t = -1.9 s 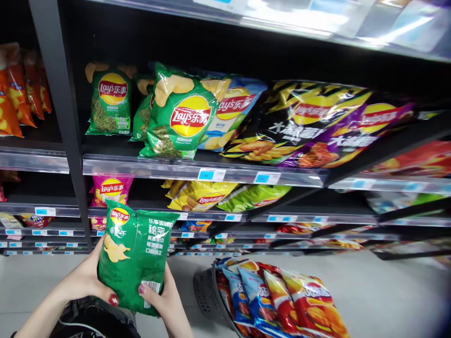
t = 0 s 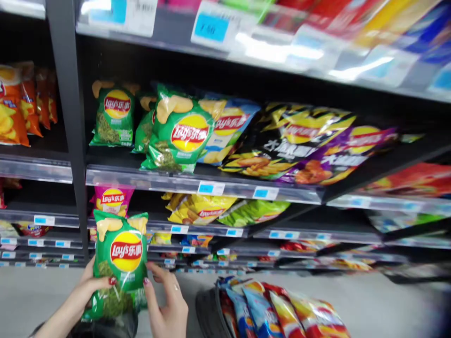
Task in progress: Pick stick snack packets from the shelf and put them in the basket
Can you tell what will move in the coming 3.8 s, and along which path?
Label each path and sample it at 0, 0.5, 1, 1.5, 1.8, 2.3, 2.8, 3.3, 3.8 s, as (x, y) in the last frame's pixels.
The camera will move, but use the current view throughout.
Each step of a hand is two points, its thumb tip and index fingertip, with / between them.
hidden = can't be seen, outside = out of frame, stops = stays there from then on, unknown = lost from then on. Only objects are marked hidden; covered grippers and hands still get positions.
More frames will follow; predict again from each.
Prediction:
green Lay's chip bag: (120, 263) (150, 231) (287, 150) (212, 130) (207, 131) (198, 136) (196, 133) (199, 135) (195, 133)
green Lay's chip bag: (183, 131) (183, 131) (183, 131) (158, 119) (159, 119) (155, 122) (155, 119) (156, 116) (153, 128)
right hand: (147, 288)/(146, 270) (154, 245)/(153, 216) (268, 184)/(256, 152) (203, 151)/(204, 140) (203, 149)/(198, 142) (185, 156)/(187, 147) (190, 155)/(183, 145) (198, 154)/(203, 130) (181, 127)/(221, 100)

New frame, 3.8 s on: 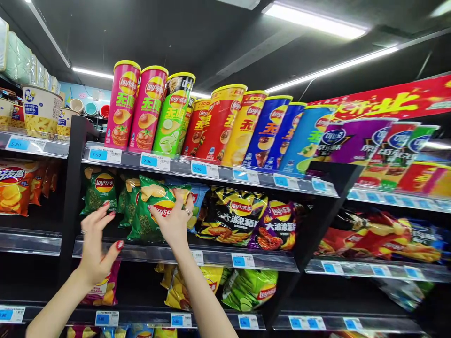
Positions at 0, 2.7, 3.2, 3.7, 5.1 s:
green Lay's chip bag: (101, 192) (57, 336) outside outside (100, 322)
left hand: (120, 236)/(117, 214) outside/(36, 325) outside/(61, 327) outside/(63, 327) outside/(71, 324)
right hand: (151, 204)/(173, 189) (74, 280)/(75, 269) (99, 287)/(95, 283) (103, 292)/(100, 286) (117, 303)/(122, 282)

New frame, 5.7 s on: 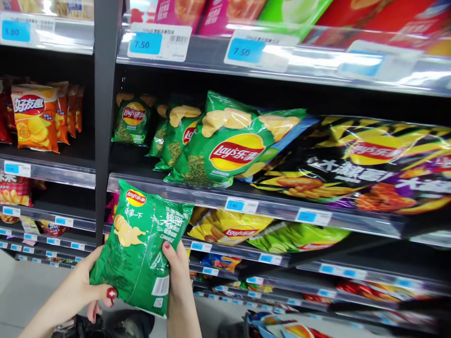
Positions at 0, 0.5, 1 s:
green Lay's chip bag: (143, 247) (139, 253) (134, 259)

